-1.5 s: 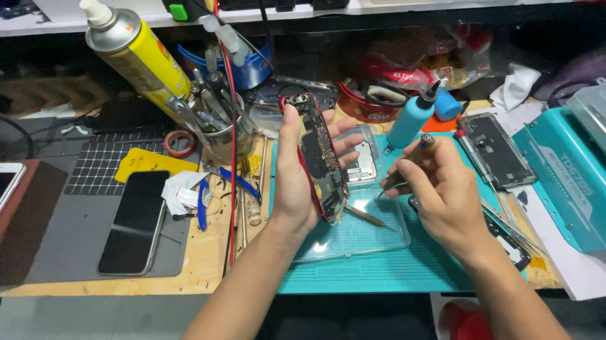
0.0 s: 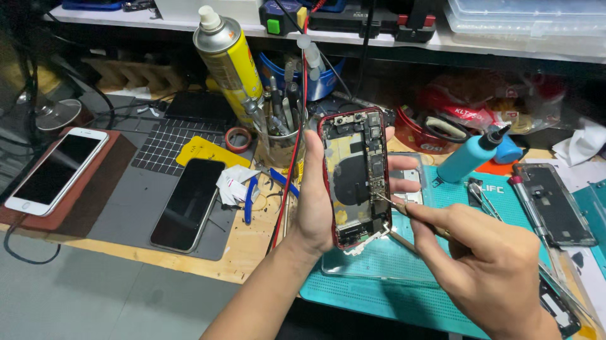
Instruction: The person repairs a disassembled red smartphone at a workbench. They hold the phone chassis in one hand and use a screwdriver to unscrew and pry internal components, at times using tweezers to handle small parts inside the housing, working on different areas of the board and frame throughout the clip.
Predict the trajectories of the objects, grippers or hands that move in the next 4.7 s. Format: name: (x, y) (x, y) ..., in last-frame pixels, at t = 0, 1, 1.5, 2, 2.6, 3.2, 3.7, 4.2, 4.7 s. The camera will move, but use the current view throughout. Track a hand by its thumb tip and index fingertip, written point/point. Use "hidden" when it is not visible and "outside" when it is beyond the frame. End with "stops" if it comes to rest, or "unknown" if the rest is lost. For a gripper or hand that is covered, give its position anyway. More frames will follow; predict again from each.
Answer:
red smartphone chassis: (356, 179) (366, 196) (369, 203) (373, 209) (392, 205) (392, 196) (390, 164) (369, 194) (365, 199)
brass screwdriver with blue band: (421, 219) (436, 215) (434, 214) (435, 215) (421, 216) (415, 209) (433, 200) (407, 196) (405, 200)
left hand: (301, 131)/(390, 126) (321, 149)/(403, 155) (328, 160)/(404, 163) (338, 172)/(405, 181) (420, 256)/(404, 162) (399, 241)/(400, 152) (392, 184)/(406, 140) (366, 179)/(403, 147) (357, 182)/(398, 150)
right hand: (416, 227)/(412, 204) (427, 216)/(430, 196) (425, 212)/(424, 189) (428, 220)/(417, 188) (430, 216)/(417, 205) (426, 218)/(419, 210) (416, 199)/(411, 189) (413, 193)/(405, 196) (414, 201)/(401, 207)

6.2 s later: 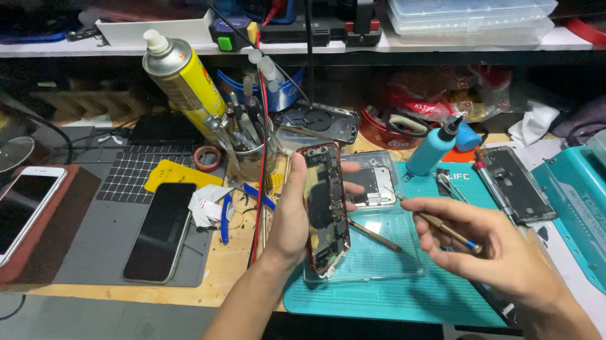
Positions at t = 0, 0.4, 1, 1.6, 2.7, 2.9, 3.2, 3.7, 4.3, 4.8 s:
red smartphone chassis: (324, 208) (324, 200) (330, 198) (316, 206) (330, 219) (332, 221) (333, 220) (355, 198) (360, 187) (369, 205)
brass screwdriver with blue band: (443, 228) (433, 221) (432, 205) (426, 201) (411, 215) (412, 216) (413, 216) (415, 216) (409, 211) (403, 203)
left hand: (291, 154)/(352, 163) (283, 143)/(341, 150) (291, 139)/(347, 146) (275, 149)/(329, 147) (268, 160)/(354, 159) (272, 163)/(355, 161) (273, 166)/(358, 161) (340, 210)/(371, 159) (368, 215)/(366, 153) (400, 239)/(373, 156)
right hand: (435, 256)/(410, 210) (416, 230)/(402, 208) (416, 205)/(404, 209) (399, 205)/(396, 195) (396, 212)/(393, 194) (400, 214)/(394, 196) (399, 213)/(393, 194) (402, 216)/(403, 200) (400, 218)/(403, 187) (412, 190)/(386, 204)

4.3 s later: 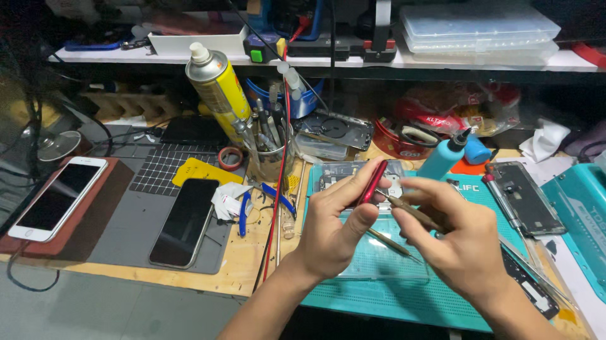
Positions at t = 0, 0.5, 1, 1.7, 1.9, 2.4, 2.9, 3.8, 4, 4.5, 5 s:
red smartphone chassis: (371, 187) (379, 204) (381, 210) (381, 202) (383, 209) (366, 220) (365, 226) (338, 207) (338, 203) (345, 198) (352, 212)
brass screwdriver with blue band: (417, 214) (412, 209) (411, 210) (408, 211) (429, 219) (413, 215) (425, 220) (449, 220) (440, 210) stops
left hand: (377, 210)/(378, 157) (406, 234)/(384, 160) (404, 248)/(389, 166) (391, 234)/(387, 168) (399, 244)/(392, 170) (346, 196)/(392, 189) (344, 184)/(393, 193) (297, 159)/(344, 160) (302, 159)/(345, 158) (307, 154)/(358, 154) (342, 174)/(390, 183)
right hand: (408, 220)/(412, 192) (421, 196)/(395, 209) (422, 203)/(399, 208) (417, 207)/(403, 213) (418, 226)/(411, 208) (412, 223)/(413, 208) (414, 222)/(413, 216) (441, 225)/(441, 214) (437, 213)/(433, 203) (436, 204)/(427, 206) (430, 202)/(419, 204)

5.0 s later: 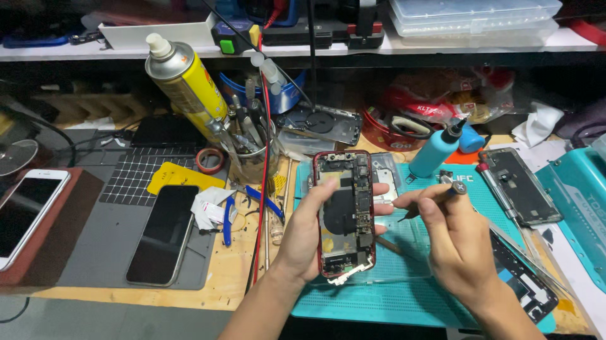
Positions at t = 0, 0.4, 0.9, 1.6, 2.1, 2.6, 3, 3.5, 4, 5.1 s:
red smartphone chassis: (344, 213) (343, 222) (346, 215) (355, 208) (339, 209) (340, 206) (357, 216) (345, 217) (349, 222) (350, 231)
brass screwdriver with blue band: (434, 201) (447, 200) (450, 220) (452, 228) (453, 213) (456, 208) (460, 217) (451, 205) (420, 209) (406, 210)
left hand: (331, 173)/(382, 180) (349, 211)/(368, 184) (359, 217)/(371, 188) (362, 208)/(361, 169) (353, 202)/(362, 184) (355, 206)/(363, 189) (355, 217)/(360, 178) (357, 210)/(364, 191) (358, 201)/(357, 185) (334, 209)/(346, 162)
right hand: (425, 198)/(413, 200) (434, 200)/(426, 195) (463, 177)/(463, 215) (470, 182)/(471, 219) (463, 183)/(459, 218) (468, 181)/(463, 220) (477, 186)/(471, 224) (457, 186)/(455, 220) (383, 219)/(386, 207) (375, 212)/(366, 194)

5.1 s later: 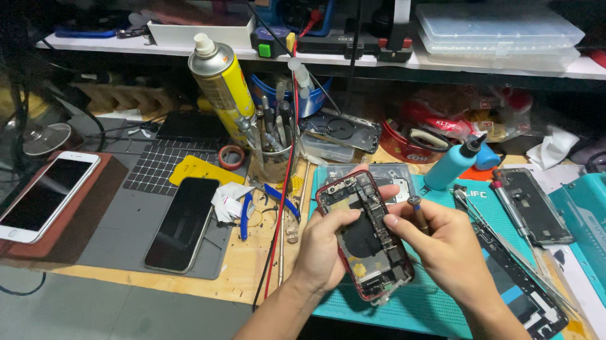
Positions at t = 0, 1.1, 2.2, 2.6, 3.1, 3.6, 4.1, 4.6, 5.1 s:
red smartphone chassis: (365, 235) (351, 251) (354, 263) (352, 249) (352, 250) (344, 242) (344, 232) (368, 238) (353, 232)
brass screwdriver with blue band: (420, 219) (440, 211) (452, 182) (412, 249) (388, 264) (464, 238) (504, 198) (526, 228) (461, 289)
small black camera module: hidden hidden hidden (371, 198) (373, 198) (395, 192) (427, 187) (442, 212) (433, 203)
left hand: (351, 212)/(365, 168) (372, 216)/(385, 201) (384, 244)/(392, 229) (341, 181)/(380, 200) (337, 179)/(375, 184) (323, 171)/(366, 187) (322, 163)/(363, 184) (355, 169)/(395, 189) (339, 165)/(377, 187)
right hand: (389, 219)/(382, 201) (412, 212)/(420, 199) (432, 187)/(430, 184) (379, 236)/(386, 206) (382, 231)/(378, 213) (420, 205)/(422, 193) (454, 190)/(450, 191) (467, 219)/(463, 214) (441, 235)/(446, 222)

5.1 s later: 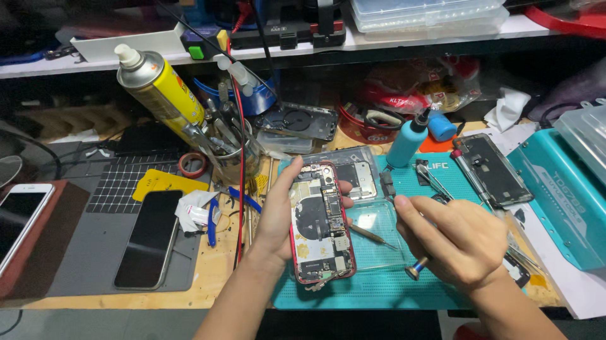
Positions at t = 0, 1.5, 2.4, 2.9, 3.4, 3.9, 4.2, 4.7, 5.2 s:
red smartphone chassis: (320, 222) (305, 217) (318, 204) (320, 203) (322, 204) (322, 213) (319, 219) (311, 215) (317, 220)
brass screwdriver with blue band: (421, 263) (376, 161) (408, 185) (404, 181) (402, 179) (407, 169) (414, 165) (401, 159) hidden
small black camera module: (387, 183) (356, 185) hidden hidden hidden hidden hidden hidden hidden
left hand: (298, 157)/(339, 174) (262, 155)/(320, 165) (324, 192)/(327, 158) (328, 191)/(340, 172) (336, 195)/(342, 179) (333, 198)/(339, 186) (316, 180)/(326, 168) (297, 171)/(316, 164) (303, 181)/(320, 168)
right hand: (400, 213)/(400, 200) (364, 167)/(366, 157) (421, 152)/(416, 192) (397, 180)/(408, 215) (393, 171)/(404, 213) (404, 158)/(412, 193) (413, 157)/(419, 195) (389, 167)/(400, 191) (355, 219)/(359, 211)

